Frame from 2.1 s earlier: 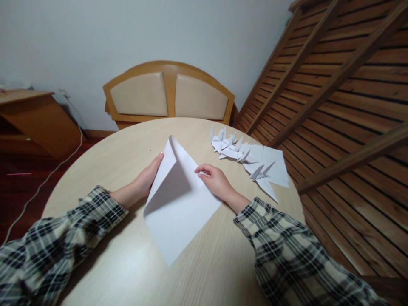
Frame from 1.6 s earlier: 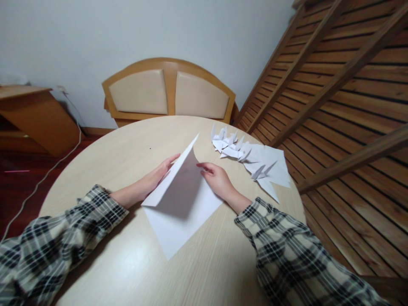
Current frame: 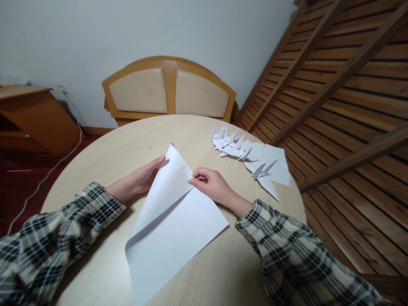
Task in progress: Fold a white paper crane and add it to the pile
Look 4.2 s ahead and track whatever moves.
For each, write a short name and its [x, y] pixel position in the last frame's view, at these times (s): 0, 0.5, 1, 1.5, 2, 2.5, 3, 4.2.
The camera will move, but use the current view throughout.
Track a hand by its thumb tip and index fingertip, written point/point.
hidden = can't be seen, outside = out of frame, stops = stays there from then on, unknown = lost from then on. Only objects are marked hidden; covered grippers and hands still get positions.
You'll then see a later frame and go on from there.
white paper sheet being folded: [171, 218] [168, 219] [169, 216] [171, 216] [172, 214] [171, 215] [170, 215] [190, 196]
left hand: [170, 160]/[179, 167] [176, 167]/[177, 167] [176, 166]/[176, 164] [173, 166]/[173, 162] [172, 163]/[173, 160] [168, 157]/[170, 159] [169, 158]/[170, 159] [181, 187]/[187, 182]
right hand: [188, 181]/[193, 183] [189, 181]/[195, 180] [187, 181]/[195, 187] [187, 180]/[195, 185] [188, 179]/[197, 185] [188, 180]/[195, 185] [187, 183]/[192, 187] [208, 158]/[208, 162]

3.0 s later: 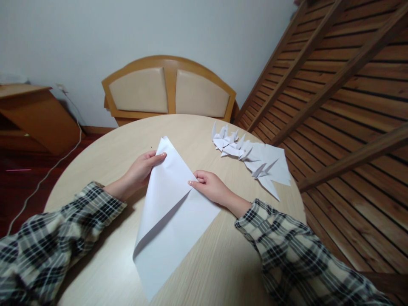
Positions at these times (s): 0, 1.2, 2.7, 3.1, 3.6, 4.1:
white paper sheet being folded: [171, 215] [191, 196] [175, 238] [173, 238] [179, 242] [179, 249]
left hand: [169, 158]/[171, 159] [182, 187]/[188, 182] [185, 186]/[189, 192] [186, 187]/[187, 192] [182, 172]/[184, 180] [183, 171]/[182, 179]
right hand: [188, 183]/[193, 186] [209, 158]/[209, 162] [190, 174]/[189, 176] [192, 170]/[195, 178] [189, 174]/[190, 179] [185, 179]/[188, 185]

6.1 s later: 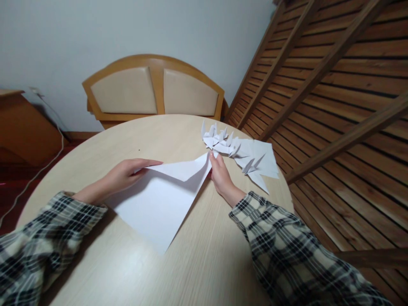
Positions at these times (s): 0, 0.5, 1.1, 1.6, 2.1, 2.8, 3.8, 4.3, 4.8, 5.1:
white paper sheet being folded: [163, 197] [154, 197] [155, 208] [155, 214] [151, 220] [163, 171] stops
left hand: [150, 172]/[161, 165] [150, 169]/[162, 166] [163, 197]/[184, 189] [165, 204]/[185, 199] [167, 209]/[185, 208] [165, 192]/[178, 187] [166, 194]/[181, 192] [167, 197]/[181, 193] [165, 198]/[180, 195] [165, 201]/[181, 194]

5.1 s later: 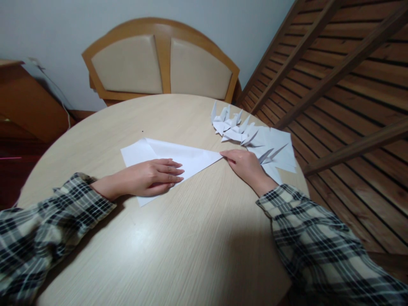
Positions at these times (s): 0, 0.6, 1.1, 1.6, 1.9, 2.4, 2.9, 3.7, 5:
left hand: [170, 187]/[187, 182] [174, 183]/[184, 178] [175, 183]/[187, 175] [174, 183]/[187, 175] [174, 183]/[187, 176] [174, 182]/[188, 175] [175, 183]/[189, 174] [174, 182]/[187, 174] [195, 171]/[193, 171]

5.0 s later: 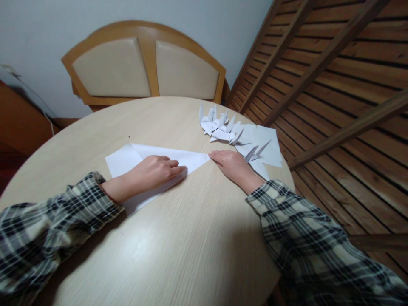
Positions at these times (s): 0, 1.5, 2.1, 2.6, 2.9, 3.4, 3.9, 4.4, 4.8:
white paper sheet being folded: [152, 154] [150, 157] [150, 157] [150, 157] [151, 156] [161, 194] [188, 226] [193, 244] [197, 233]
left hand: [183, 174]/[182, 174] [196, 167]/[204, 164] [192, 167]/[206, 164] [191, 167]/[205, 165] [191, 165]/[204, 158] [188, 162]/[189, 153] [194, 168]/[193, 161] [187, 164]/[184, 172] [188, 154]/[184, 162]
right hand: [214, 160]/[207, 157] [219, 157]/[212, 157] [218, 159]/[210, 156] [217, 159]/[210, 157] [216, 156]/[211, 156] [213, 144]/[213, 145] [192, 153]/[200, 161] [183, 180]/[186, 183] [187, 165]/[194, 173]

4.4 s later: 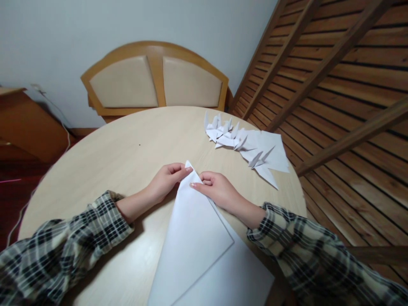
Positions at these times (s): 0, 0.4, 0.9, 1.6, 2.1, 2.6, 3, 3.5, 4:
white paper sheet being folded: [201, 248] [204, 237] [198, 235] [197, 235] [196, 236] [200, 238] [210, 241] [203, 241] [204, 244]
left hand: [194, 170]/[190, 177] [194, 160]/[190, 168] [195, 160]/[192, 169] [194, 161]/[188, 171] [193, 160]/[188, 169] [193, 160]/[187, 168] [193, 163]/[192, 168] [195, 165]/[192, 169] [193, 160]/[194, 168]
right hand: [190, 185]/[192, 187] [193, 171]/[200, 178] [194, 172]/[204, 178] [192, 176]/[197, 180] [192, 175]/[200, 183] [193, 173]/[199, 182] [193, 177]/[197, 183] [193, 173]/[202, 184] [194, 176]/[200, 184]

